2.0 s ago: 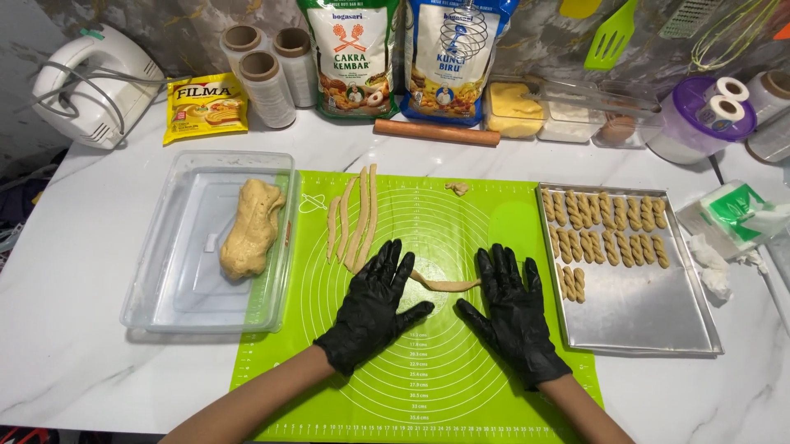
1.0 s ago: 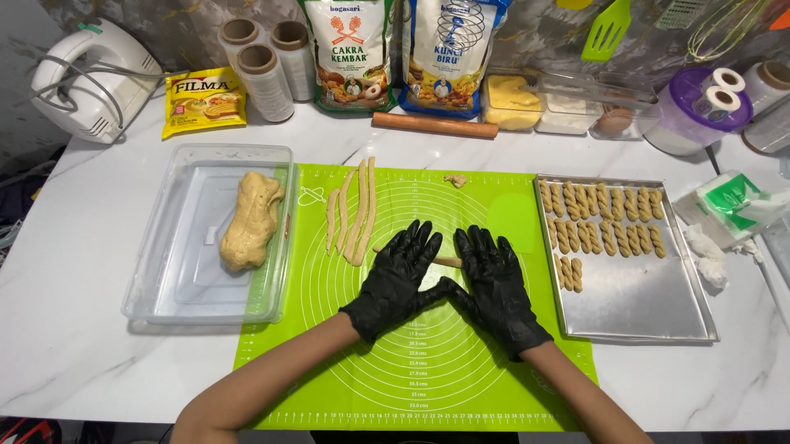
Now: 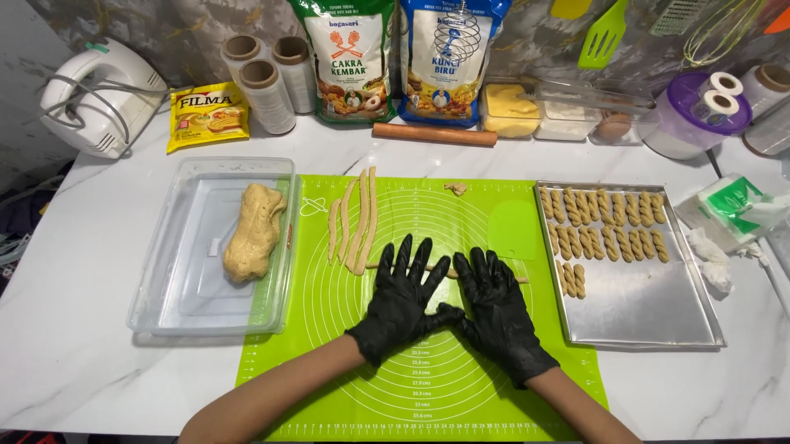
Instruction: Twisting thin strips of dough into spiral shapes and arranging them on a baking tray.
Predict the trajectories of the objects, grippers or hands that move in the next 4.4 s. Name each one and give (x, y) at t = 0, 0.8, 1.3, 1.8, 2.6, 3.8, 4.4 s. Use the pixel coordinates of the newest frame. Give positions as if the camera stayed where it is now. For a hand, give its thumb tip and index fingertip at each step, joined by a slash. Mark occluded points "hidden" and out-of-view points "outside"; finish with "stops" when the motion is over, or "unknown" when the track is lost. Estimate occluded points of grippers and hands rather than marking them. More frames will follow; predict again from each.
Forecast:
left hand: (458, 313)/(449, 256) (459, 347)/(454, 279) (461, 330)/(456, 270) (442, 328)/(433, 266) (452, 324)/(444, 264) (442, 325)/(433, 263) (433, 320)/(416, 255)
right hand: (446, 306)/(459, 257) (442, 336)/(457, 280) (445, 329)/(460, 272) (460, 326)/(467, 276) (445, 320)/(454, 267) (460, 319)/(472, 269) (464, 320)/(480, 268)

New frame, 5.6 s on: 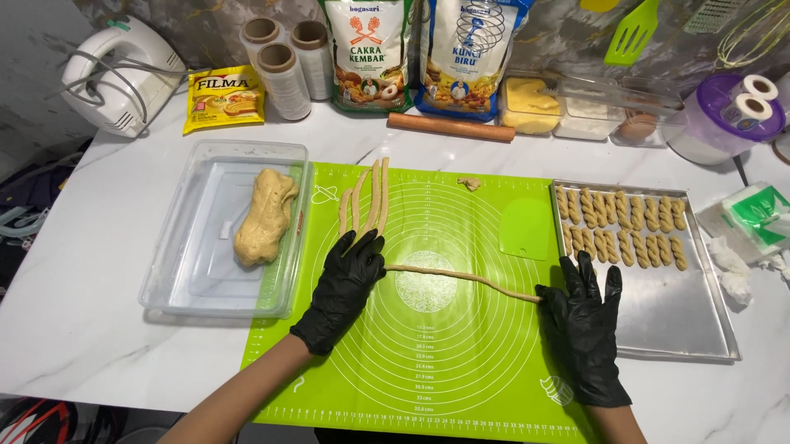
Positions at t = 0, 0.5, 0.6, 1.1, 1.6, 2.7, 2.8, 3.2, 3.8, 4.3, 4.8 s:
thin dough strip: (462, 275) (480, 267) (485, 271) (478, 261) (484, 269) (486, 267) (486, 267) (486, 267) (486, 267) (475, 254) (482, 256)
green plastic dough scraper: (526, 228) (526, 228) (526, 228) (526, 228) (526, 228) (526, 228) (526, 228) (528, 222) (515, 256) (488, 243) (519, 200)
left hand: (377, 266)/(354, 234) (420, 189)/(391, 156) (418, 192)/(400, 165) (411, 203)/(421, 194) (420, 203)/(430, 179) (506, 206)/(484, 198) (505, 202)/(482, 199) (521, 204)/(505, 203) (448, 216)/(455, 190) (433, 249)/(444, 206) (434, 250)/(444, 206)
right hand: (543, 300)/(542, 285) (558, 339)/(557, 331) (544, 349)/(547, 327) (504, 366)/(518, 316) (552, 320)/(571, 284) (518, 256)/(548, 229) (518, 255)/(547, 228) (519, 251)/(552, 220) (496, 248)/(522, 219) (476, 226)/(519, 194) (514, 198)/(539, 166)

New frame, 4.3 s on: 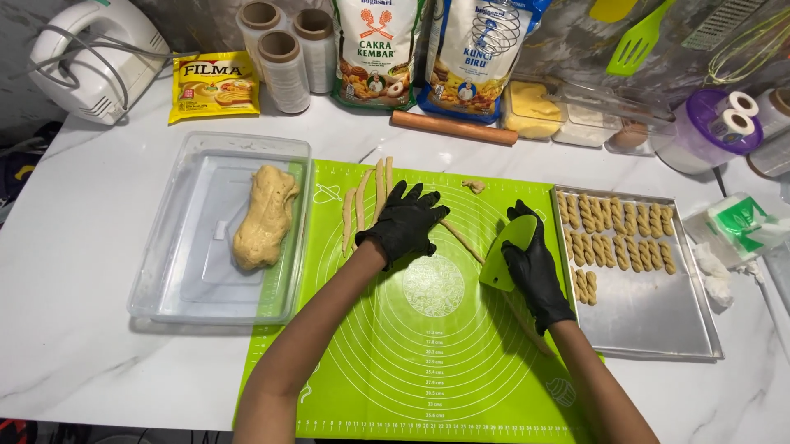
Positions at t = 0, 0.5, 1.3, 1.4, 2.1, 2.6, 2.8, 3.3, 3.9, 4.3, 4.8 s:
thin dough strip: (479, 259) (485, 261) (508, 304) (510, 306) (475, 290) (479, 288) stops
green plastic dough scraper: (506, 253) (526, 207) (532, 202) stops
left hand: (437, 254)/(447, 210) (437, 254)/(447, 210) (499, 272)/(503, 246) (498, 268)/(501, 255) (423, 242)/(426, 230) (448, 204)/(431, 209) (455, 246)/(446, 241) (448, 280)/(445, 263) (440, 267)/(442, 256) (479, 340)/(473, 273) (479, 333)/(471, 267)
right hand: (490, 234)/(530, 203) (519, 205)/(543, 173) (532, 350)/(542, 323) (535, 348)/(551, 310) (503, 281)/(509, 265) (497, 259)/(510, 256) (517, 282)/(530, 279) (513, 310)/(512, 287) (511, 300)/(517, 289) (471, 339)/(504, 285) (474, 334)/(505, 281)

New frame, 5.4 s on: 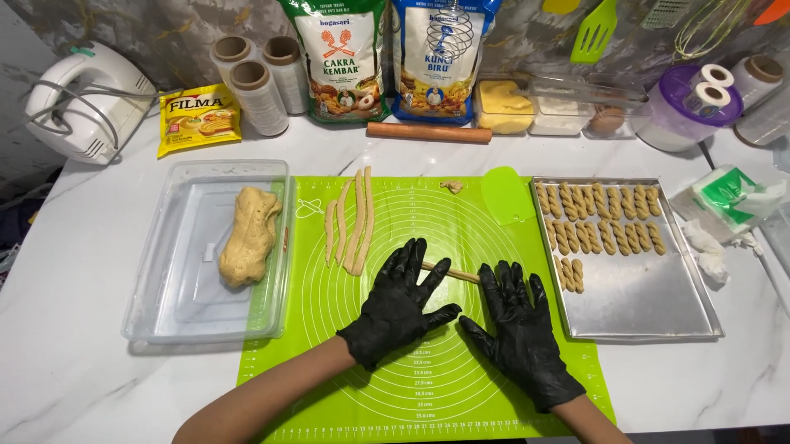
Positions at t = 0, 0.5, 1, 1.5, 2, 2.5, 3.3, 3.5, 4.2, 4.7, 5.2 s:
thin dough strip: (459, 275) (446, 284) (443, 285) (445, 298) (451, 289) (451, 296) (447, 284) (448, 287) stops
left hand: (457, 316)/(451, 259) (470, 333)/(460, 271) (471, 330)/(462, 270) (482, 363)/(473, 289) (479, 334)/(475, 271) (445, 341)/(427, 274) (450, 326)/(439, 261) (452, 329)/(445, 267) (470, 357)/(464, 281) (439, 308)/(440, 257) (391, 230)/(403, 229)
right hand: (462, 321)/(481, 266) (446, 339)/(466, 280) (448, 335)/(469, 278) (455, 350)/(476, 294) (460, 338)/(479, 283) (458, 347)/(486, 291) (446, 330)/(471, 278) (448, 331)/(471, 280) (450, 340)/(470, 287) (466, 339)/(484, 285) (516, 310)/(520, 303)

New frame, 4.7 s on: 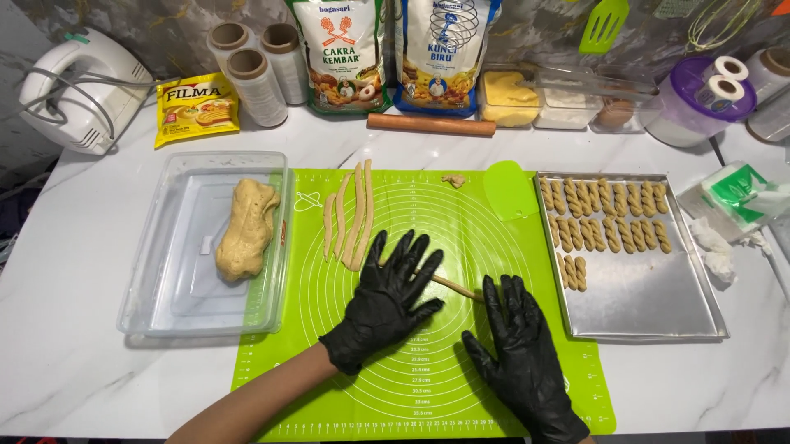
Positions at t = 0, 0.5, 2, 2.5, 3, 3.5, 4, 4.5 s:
thin dough strip: (453, 286) (453, 284) (445, 263) (445, 271) (460, 258) (454, 264) (445, 264) (440, 257)
left hand: (439, 304)/(442, 252) (392, 223)/(404, 223) (418, 208)/(426, 202) (422, 214)/(428, 201) (411, 202)/(424, 185) (408, 202)/(420, 188) (410, 201)/(420, 185) (415, 200)/(419, 198)
right hand: (467, 336)/(486, 281) (518, 306)/(523, 300) (459, 360)/(460, 303) (457, 357)/(475, 326) (494, 333)/(511, 298) (474, 351)/(484, 296) (476, 343)/(470, 320) (441, 349)/(436, 337)

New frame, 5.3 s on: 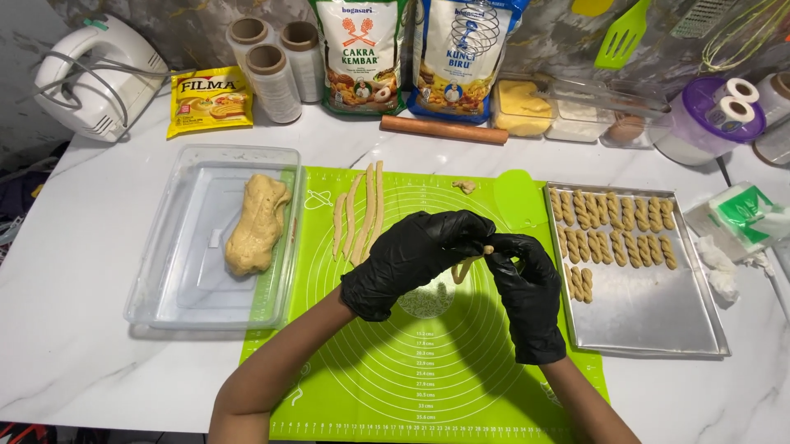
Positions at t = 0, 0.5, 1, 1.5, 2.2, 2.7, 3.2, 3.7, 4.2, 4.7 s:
thin dough strip: (469, 260) (475, 244) (454, 251) (453, 263) (450, 271) (450, 270) (453, 272) (451, 273) (448, 269) (452, 266)
left hand: (486, 244)/(484, 242) (485, 235)/(490, 221) (436, 244)/(439, 231) (431, 267)/(447, 240) (443, 275)/(448, 248) (426, 281)/(433, 265) (435, 278)/(435, 263) (435, 285)/(428, 274) (433, 287)/(431, 263) (429, 270)/(426, 264)
right hand: (493, 250)/(493, 242) (466, 262)/(492, 215) (465, 263)/(463, 248) (461, 266)/(460, 251) (466, 269)/(464, 257) (464, 266)/(461, 256) (473, 269)/(466, 261) (471, 275)/(465, 259) (474, 270)/(473, 261) (480, 264)/(474, 258)

